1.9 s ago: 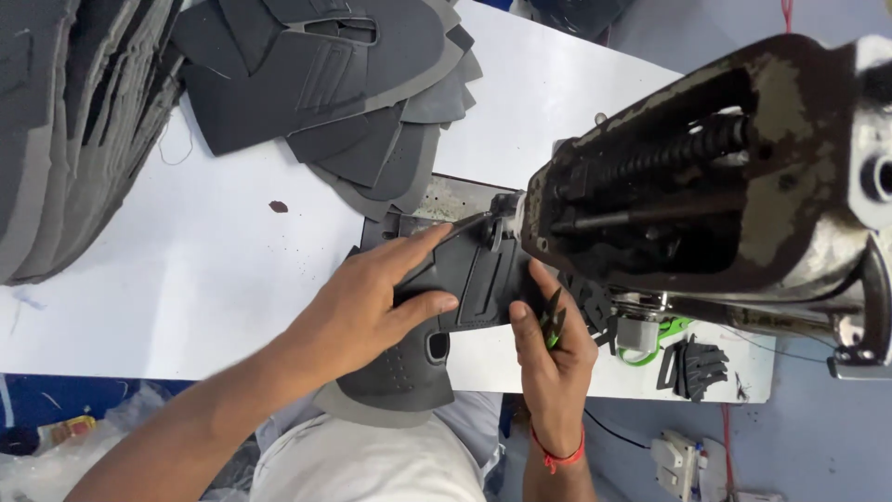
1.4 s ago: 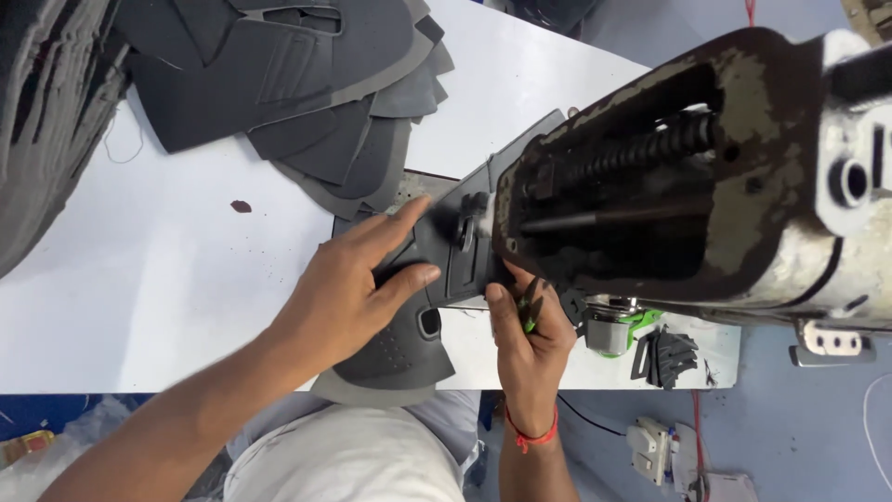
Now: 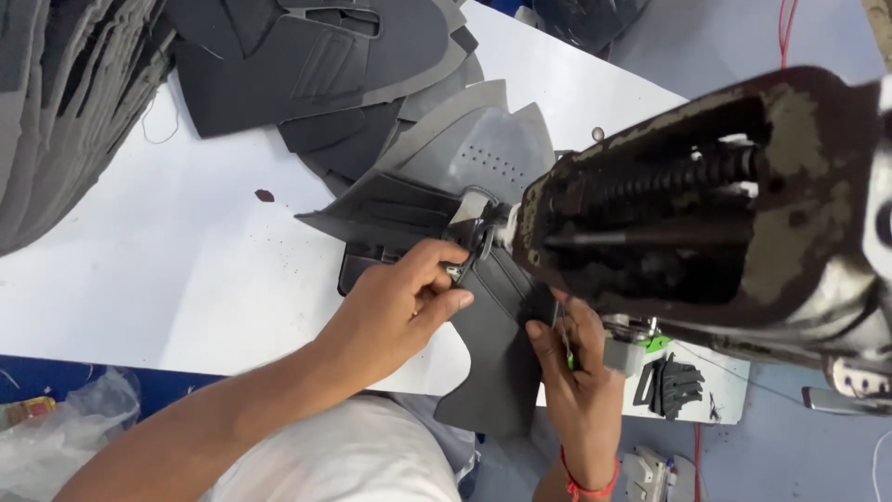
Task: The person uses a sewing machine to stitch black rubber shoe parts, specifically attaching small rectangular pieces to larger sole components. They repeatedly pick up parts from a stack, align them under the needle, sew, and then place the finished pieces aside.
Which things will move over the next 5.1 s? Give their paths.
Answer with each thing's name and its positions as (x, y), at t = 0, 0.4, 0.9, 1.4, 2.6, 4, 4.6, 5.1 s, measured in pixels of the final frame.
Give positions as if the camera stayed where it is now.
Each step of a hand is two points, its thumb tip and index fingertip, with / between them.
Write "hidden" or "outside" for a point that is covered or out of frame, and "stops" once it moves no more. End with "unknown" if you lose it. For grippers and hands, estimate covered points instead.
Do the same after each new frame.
black shoe upper with grey edge: (467, 230) (450, 241) (451, 244) (455, 226) (491, 166) stops
green-handled thread snips: (566, 342) (498, 366) (548, 323) (555, 298) (391, 322) (445, 396) outside hidden
small black slotted rectangular piece: hidden hidden hidden hidden hidden (413, 372) (599, 496) hidden
left hand: (467, 301)/(462, 264) (444, 259)/(451, 239) (446, 303)/(451, 214) (459, 261)/(461, 171) (321, 276)/(320, 239) outside outside outside
right hand: (535, 330)/(566, 298) (462, 352)/(468, 340) (523, 309)/(528, 282) (532, 267)/(522, 282) (385, 325)/(388, 294) (410, 393)/(410, 386) (582, 473)/(667, 450) unknown

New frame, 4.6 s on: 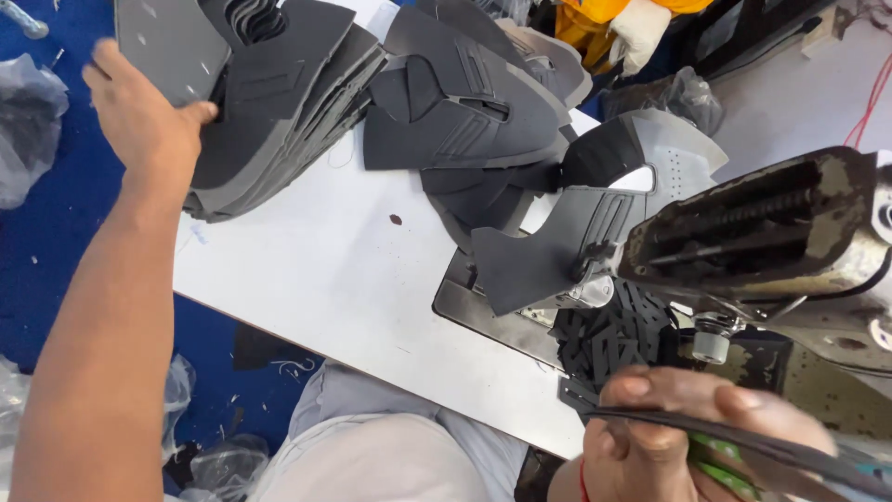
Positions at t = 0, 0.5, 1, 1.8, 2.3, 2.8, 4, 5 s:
black shoe upper with grey edge: (223, 105) (328, 253) (564, 404) (543, 377) (535, 366) (534, 378) (545, 380) (544, 352)
green-handled thread snips: (739, 467) hidden hidden (566, 436) (604, 435) (576, 427) (586, 437) (574, 408)
small black slotted rectangular piece: (697, 425) hidden hidden (536, 379) (589, 397) (534, 378) (540, 371) (541, 352)
left hand: (207, 107)/(115, 55) (278, 277)/(248, 241) (553, 396)/(559, 360) (521, 360)/(536, 337) (516, 359)/(518, 339) (525, 363)/(548, 329) (545, 365)/(547, 343) (558, 330)/(553, 305)

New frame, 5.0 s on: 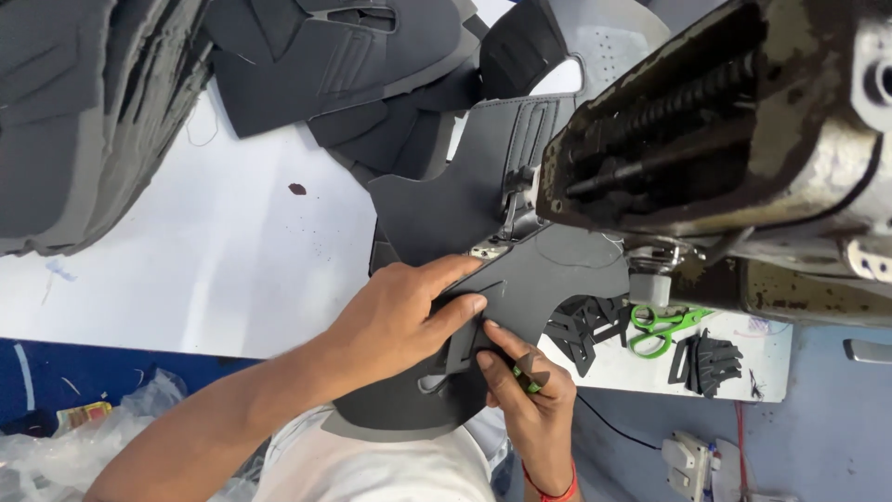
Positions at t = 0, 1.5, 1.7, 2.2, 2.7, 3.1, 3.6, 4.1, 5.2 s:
black shoe upper with grey edge: (513, 132) (513, 132) (513, 132) (513, 132) (513, 132) (513, 132) (513, 132) (513, 132) (306, 161)
black shoe upper with grey edge: (467, 335) (461, 275) (462, 267) (470, 229) (485, 219) (481, 217) (476, 226) (476, 218) (448, 245)
green-handled thread snips: (525, 374) (546, 292) (550, 277) (556, 267) (631, 346) (614, 361) hidden hidden (377, 261)
small black slotted rectangular piece: (471, 328) (487, 241) (484, 227) (483, 189) (472, 185) (466, 182) (457, 219) stops
left hand: (480, 304)/(475, 269) (499, 245)/(478, 172) (498, 239)/(482, 151) (480, 201)/(478, 153) (480, 213)/(455, 167) (477, 206)/(455, 163) (332, 166)/(342, 159) (391, 176)/(427, 216) (321, 240)/(326, 214)
right hand: (484, 361)/(488, 331) (499, 281)/(524, 259) (503, 264)/(529, 242) (529, 249)/(541, 243) (639, 338)/(640, 293) (582, 319)/(596, 304) (605, 265)/(611, 259) (637, 344)/(623, 336) (380, 268)/(374, 269)

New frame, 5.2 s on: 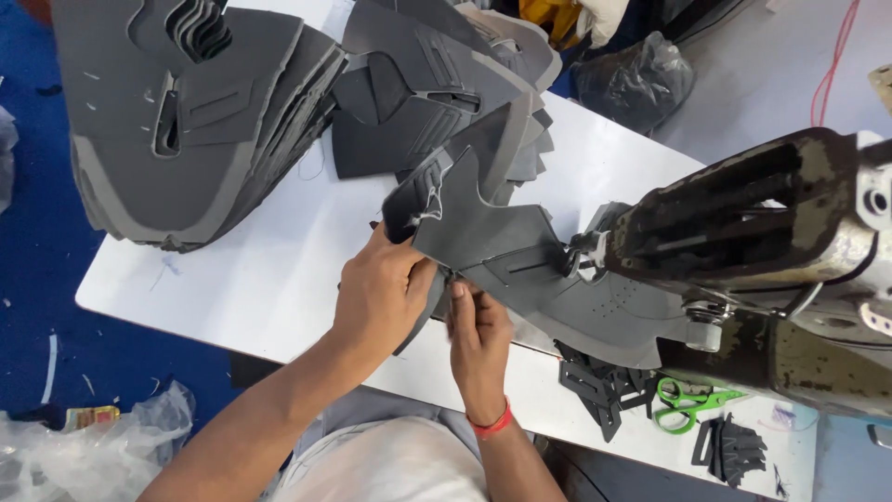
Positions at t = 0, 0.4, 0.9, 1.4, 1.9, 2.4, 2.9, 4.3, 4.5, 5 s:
black shoe upper with grey edge: (425, 195) (437, 141) (437, 16) (559, 67) stops
black shoe upper with grey edge: (537, 272) (537, 272) (537, 272) (554, 284) (551, 276) (562, 240) (535, 250) (542, 280) (540, 272) (501, 265)
green-handled thread snips: (457, 283) (464, 335) (472, 388) (537, 406) (599, 340) (605, 312) (658, 365) (611, 320) (613, 314) (629, 327)
small black slotted rectangular piece: (527, 265) (527, 265) (527, 265) (530, 274) (550, 291) (557, 244) hidden hidden hidden hidden
left hand: (434, 256)/(443, 236) (423, 246)/(417, 213) (436, 95)/(442, 66) (532, 292)/(512, 237) (553, 314)/(541, 242) (560, 272)/(550, 207) (540, 303)/(518, 325) (552, 272)/(556, 209) (554, 256)/(564, 193) (563, 215)/(611, 196)
right hand: (461, 289)/(453, 290) (452, 334)/(444, 335) (456, 375)/(459, 370) (522, 390)/(520, 367) (576, 324)/(590, 294) (583, 289)/(591, 277) (636, 331)/(642, 323) (586, 299)/(592, 286) (589, 288)/(587, 295) (647, 297)/(655, 286)

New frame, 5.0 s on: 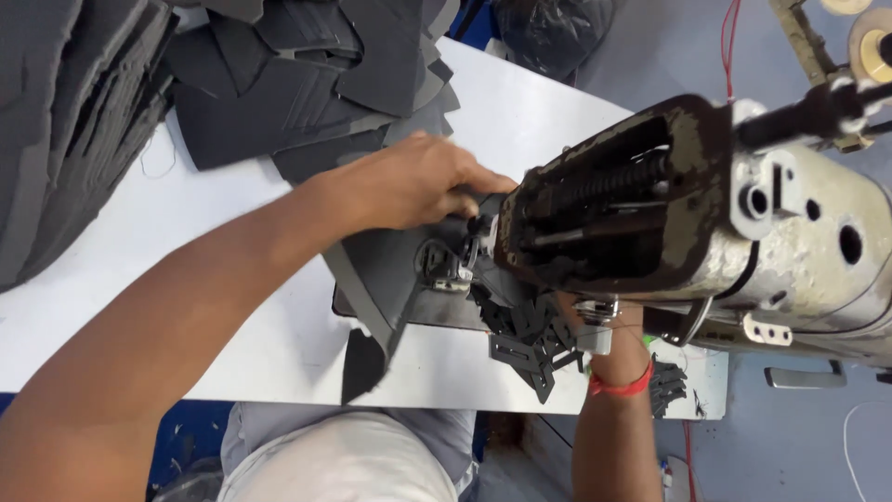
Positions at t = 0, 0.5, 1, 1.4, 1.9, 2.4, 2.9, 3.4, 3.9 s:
black shoe upper with grey edge: (404, 265) (455, 260) (443, 269) (439, 268) (442, 229) (485, 162) (451, 203) stops
green-handled thread snips: (544, 323) (561, 337) (498, 364) (539, 327) (546, 296) (427, 391) (421, 399) (425, 398) (429, 397)
left hand: (464, 204)/(513, 179) (453, 304)/(445, 282) (447, 294)/(438, 245) (441, 308)/(437, 226) (452, 259)/(455, 175) (457, 218)/(459, 137) (296, 352)/(289, 309) (303, 376)/(290, 338) (299, 379)/(291, 347)
right hand: (570, 279)/(576, 268) (529, 323)/(542, 307) (464, 355)/(480, 323) (507, 310)/(516, 286) (522, 275)/(521, 284) (425, 385)/(412, 369) (417, 388)/(409, 384) (436, 389)/(425, 375) (414, 399)/(420, 388)

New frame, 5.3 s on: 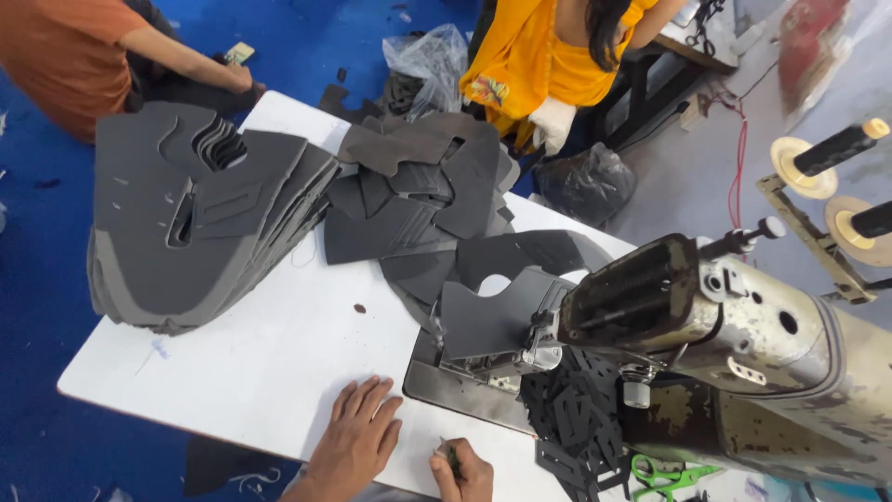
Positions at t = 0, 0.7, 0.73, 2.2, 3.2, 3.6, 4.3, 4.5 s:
green-handled thread snips: (452, 459) (458, 460) (458, 461) hidden (631, 396) (549, 439) (493, 471) (509, 468)
small black slotted rectangular piece: hidden hidden hidden hidden (587, 371) (509, 426) (450, 456) (468, 452)
left hand: (397, 425)/(395, 401) (398, 424)/(395, 399) (398, 425)/(395, 400) (409, 416)/(406, 390) (407, 408)/(406, 383) (492, 442)/(495, 429) (220, 227)/(197, 218) (176, 214)/(89, 194)
right hand: (435, 454)/(444, 456) (450, 449)/(450, 448) (451, 450)/(450, 449) (620, 337)/(617, 329) (606, 371)/(603, 377) (523, 432)/(524, 439) (462, 467)/(462, 455) (480, 463)/(478, 459)

